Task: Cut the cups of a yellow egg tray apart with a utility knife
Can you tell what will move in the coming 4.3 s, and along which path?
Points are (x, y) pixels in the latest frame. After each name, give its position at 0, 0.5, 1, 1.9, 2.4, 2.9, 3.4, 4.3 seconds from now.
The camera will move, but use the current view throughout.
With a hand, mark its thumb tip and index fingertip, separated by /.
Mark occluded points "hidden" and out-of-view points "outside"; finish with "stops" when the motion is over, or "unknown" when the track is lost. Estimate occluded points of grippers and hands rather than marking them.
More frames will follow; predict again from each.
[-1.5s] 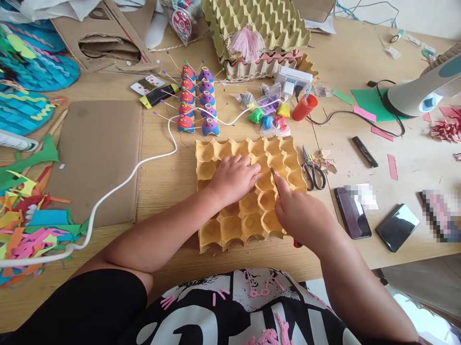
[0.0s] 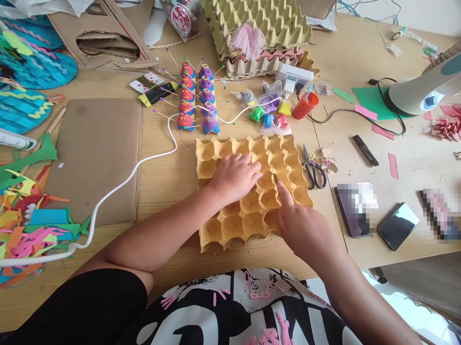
right hand: (283, 210)/(281, 185) (283, 202)/(279, 177) (288, 198)/(282, 176) (291, 199)/(283, 177) (287, 203)/(281, 178) (290, 209)/(283, 184) (282, 201)/(279, 177) (283, 197)/(279, 175)

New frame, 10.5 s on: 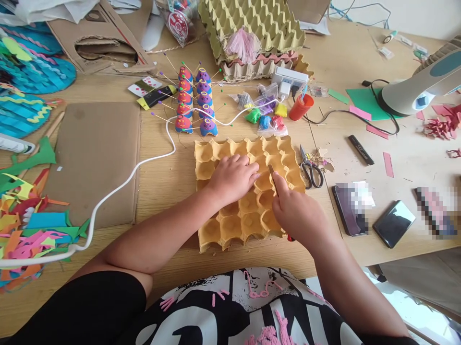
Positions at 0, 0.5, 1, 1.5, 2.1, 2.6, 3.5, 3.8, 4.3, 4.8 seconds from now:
red utility knife: (281, 203) (278, 198) (279, 197) (284, 210) (288, 211) (287, 210) (290, 210) (291, 213) (286, 212) (288, 209)
right hand: (279, 196)/(276, 174) (277, 194)/(275, 171) (276, 190)/(273, 168) (280, 205)/(278, 181) (284, 202)/(280, 179) (283, 201)/(278, 178) (287, 200)/(281, 179) stops

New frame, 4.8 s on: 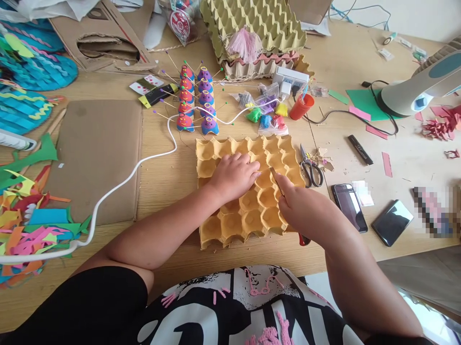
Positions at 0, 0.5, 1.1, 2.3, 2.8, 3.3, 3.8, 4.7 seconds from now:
red utility knife: (288, 207) (290, 207) (288, 207) (279, 197) (280, 196) (280, 194) (281, 187) (276, 182)
right hand: (287, 198)/(280, 177) (287, 197)/(281, 177) (286, 198)/(279, 177) (277, 190)/(276, 171) (276, 189)/(275, 168) (277, 188)/(274, 167) (276, 177)/(274, 159) (272, 175)/(272, 156)

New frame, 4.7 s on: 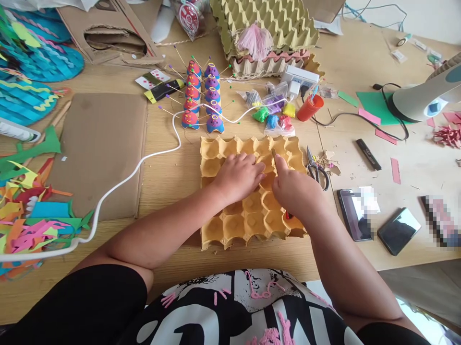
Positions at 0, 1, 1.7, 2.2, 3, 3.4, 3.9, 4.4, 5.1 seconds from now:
red utility knife: (281, 185) (281, 183) (283, 188) (285, 187) (284, 190) (291, 195) (286, 189) (287, 186) (299, 181)
right hand: (277, 178)/(277, 157) (278, 177)/(278, 156) (281, 181)/(277, 162) (282, 179)/(277, 161) (282, 183)/(279, 163) (288, 185)/(284, 165) (283, 181)/(280, 162) (283, 177)/(279, 159) (292, 172)/(281, 160)

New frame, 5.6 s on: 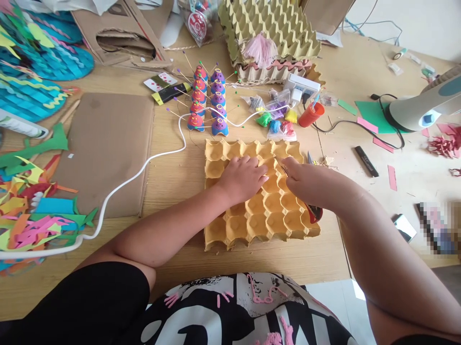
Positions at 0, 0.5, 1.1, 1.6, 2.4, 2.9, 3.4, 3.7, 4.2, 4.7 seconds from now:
red utility knife: (297, 190) (296, 190) (295, 193) (291, 194) (293, 193) (289, 191) (285, 191) (285, 191) (286, 196) (290, 197)
right hand: (292, 177)/(284, 165) (293, 179)/(283, 167) (292, 182)/(286, 168) (289, 184)/(284, 167) (291, 182)/(283, 166) (287, 182)/(282, 163) (284, 185)/(282, 164) (284, 186)/(282, 164) (284, 189)/(282, 168) (288, 185)/(285, 166)

